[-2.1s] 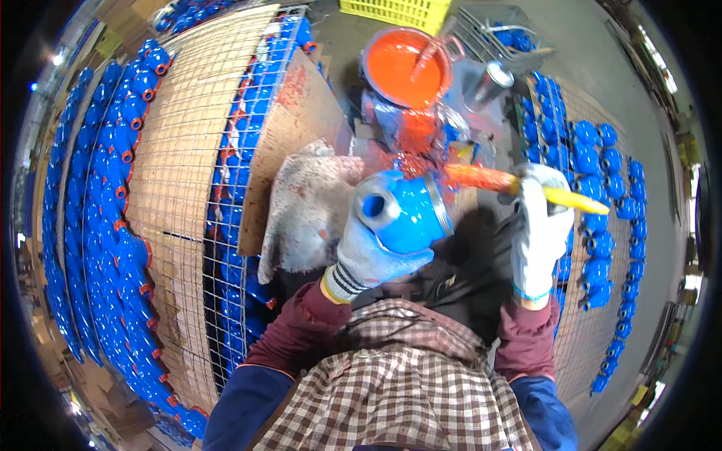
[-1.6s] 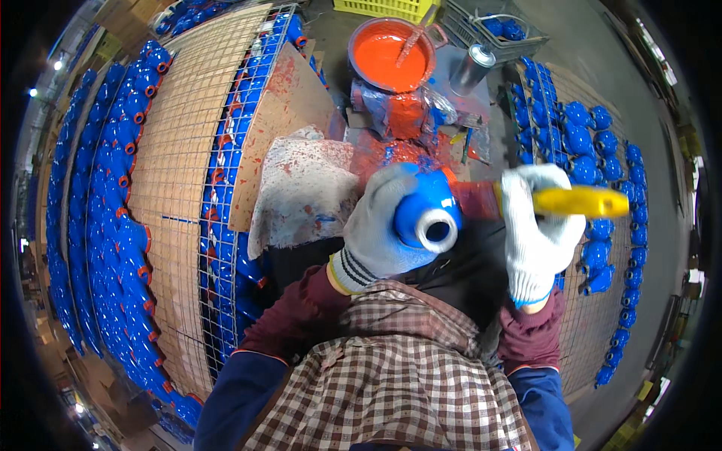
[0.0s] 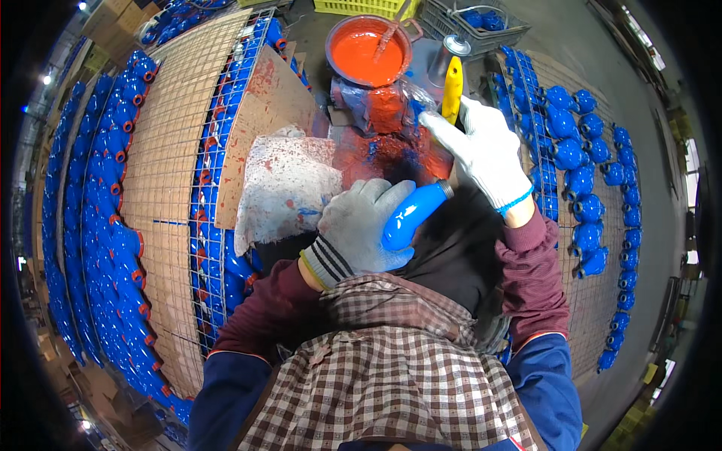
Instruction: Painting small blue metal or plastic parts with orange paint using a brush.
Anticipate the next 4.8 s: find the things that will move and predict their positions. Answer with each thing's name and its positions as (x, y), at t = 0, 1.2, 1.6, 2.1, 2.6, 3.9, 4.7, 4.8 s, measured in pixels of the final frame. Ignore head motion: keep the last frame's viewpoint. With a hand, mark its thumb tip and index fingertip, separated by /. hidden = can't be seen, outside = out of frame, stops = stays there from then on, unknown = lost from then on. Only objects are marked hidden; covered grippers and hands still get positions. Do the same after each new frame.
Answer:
yellow-handled paintbrush: (448, 118) (482, 142) (469, 123) (507, 180) (454, 162) (515, 154) (523, 204) (517, 208)
blue valve body: (406, 216) (405, 221) (425, 216) (410, 205) (399, 236) (403, 188) (357, 138) (336, 130)
left hand: (410, 244)/(408, 184) (362, 161)/(441, 166) (419, 235)/(435, 194) (414, 231)/(416, 172) (369, 184)/(413, 207) (395, 210)/(413, 211) (317, 116)/(345, 113) (292, 111)/(323, 101)
right hand: (432, 122)/(447, 116) (480, 149)/(483, 135) (456, 127)/(463, 117) (478, 173)/(489, 165) (468, 160)/(454, 149) (495, 160)/(509, 148) (539, 202)/(532, 196) (529, 204)/(527, 196)

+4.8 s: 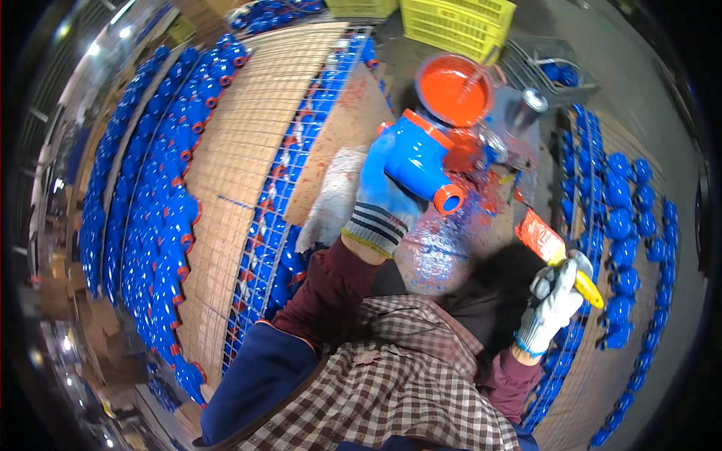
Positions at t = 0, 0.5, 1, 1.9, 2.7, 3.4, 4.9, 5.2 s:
yellow-handled paintbrush: (561, 262) (515, 237) (540, 228) (533, 253) (577, 261) (564, 248) (619, 262) (545, 248)
blue valve body: (417, 158) (411, 168) (429, 186) (435, 190) (337, 169) (194, 171) hidden hidden
blue valve body: (624, 282) (624, 282) (624, 282) (624, 282) hidden hidden (550, 239) (477, 185)
left hand: (383, 132)/(410, 129) (377, 140)/(401, 136) (420, 177)/(427, 154) (408, 159)/(430, 155) (310, 161)/(326, 137) (200, 162)/(188, 157) (527, 293)/(538, 231) (462, 216)/(468, 163)
right hand: (572, 260)/(571, 252) (526, 236)/(538, 223) (534, 236)/(551, 224) (519, 268)/(537, 259) (583, 276)/(589, 261) (564, 260)/(578, 244) (623, 265)/(624, 260) (537, 259)/(549, 250)

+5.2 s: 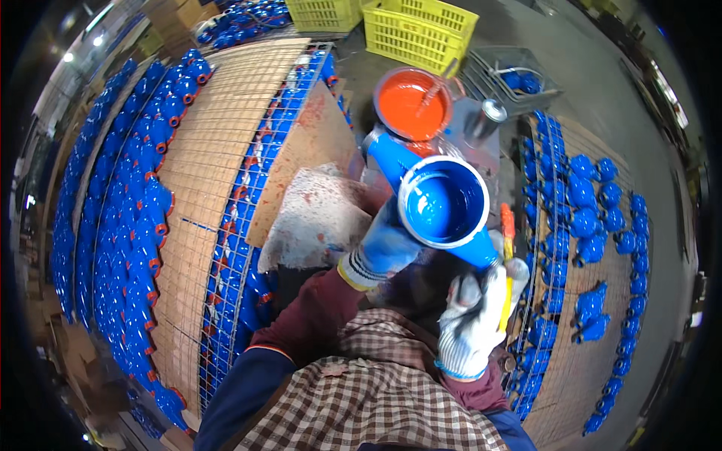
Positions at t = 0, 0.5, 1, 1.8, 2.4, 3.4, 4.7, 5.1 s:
yellow-handled paintbrush: (508, 262) (525, 151) (503, 114) (488, 144) (528, 134) (452, 139) (507, 213) (494, 282)
blue valve body: (438, 201) (357, 141) (359, 149) (366, 150) (361, 150) (355, 153) (426, 257) (407, 233)
metal spray can: (484, 122) (484, 122) (485, 120) (467, 170) (486, 123) stops
left hand: (421, 236)/(427, 181) (322, 142)/(384, 135) (326, 147)/(369, 143) (372, 161)/(379, 145) (357, 159)/(371, 146) (355, 164)/(369, 147) (426, 284)/(427, 242) (430, 266)/(410, 203)
right hand: (499, 272)/(512, 262) (502, 147)/(521, 135) (471, 121)/(502, 107) (458, 176)/(472, 148) (505, 137)/(518, 128) (452, 139)/(454, 134) (479, 202)/(488, 200) (477, 278)/(490, 277)

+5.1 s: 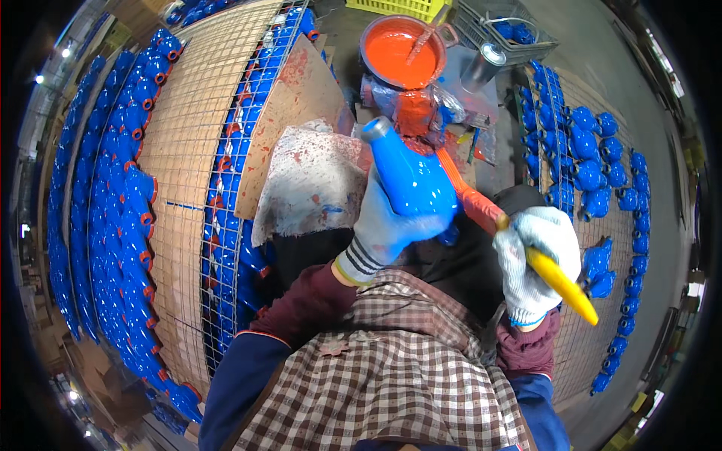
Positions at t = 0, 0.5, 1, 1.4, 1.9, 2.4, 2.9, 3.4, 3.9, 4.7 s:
yellow-handled paintbrush: (517, 239) (528, 232) (550, 193) (502, 140) (533, 193) (500, 167) (530, 144) (532, 166) (534, 203) (546, 183)
blue valve body: (417, 186) (420, 205) (416, 207) (437, 222) (427, 223) (468, 239) (460, 227) (457, 231) (433, 225) (424, 213)
left hand: (441, 222)/(412, 153) (370, 169)/(452, 190) (389, 180)/(412, 172) (433, 252)/(441, 191) (419, 235)/(433, 186) (424, 218)/(454, 212) (451, 244)/(475, 205) (447, 241)/(472, 214) (408, 262)/(435, 177) (412, 248)/(427, 180)
right hand: (497, 234)/(513, 233) (520, 239)/(539, 229) (557, 189)/(559, 177) (481, 149)/(494, 142) (528, 194)/(535, 186) (508, 164)/(486, 163) (515, 143)/(523, 136) (512, 169)/(520, 156) (550, 203)/(546, 192) (547, 176)/(553, 166)

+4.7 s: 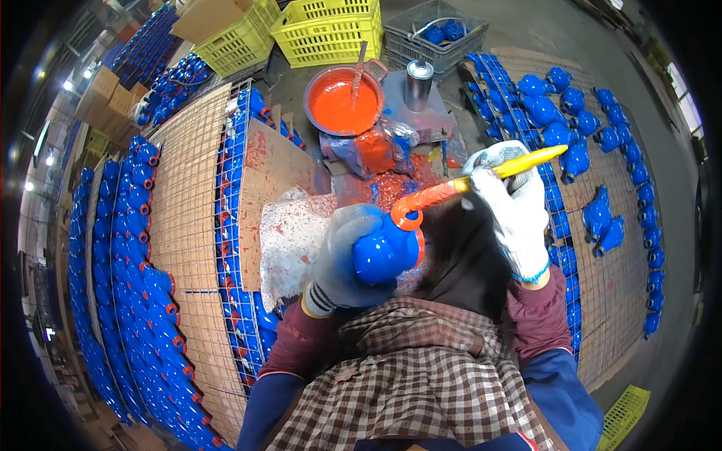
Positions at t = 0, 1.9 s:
yellow-handled paintbrush: (479, 179) (461, 217)
blue valve body: (387, 246) (262, 191)
left hand: (391, 277)/(376, 219) (227, 190)/(249, 167)
right hand: (476, 173)/(483, 159) (459, 225)/(464, 209)

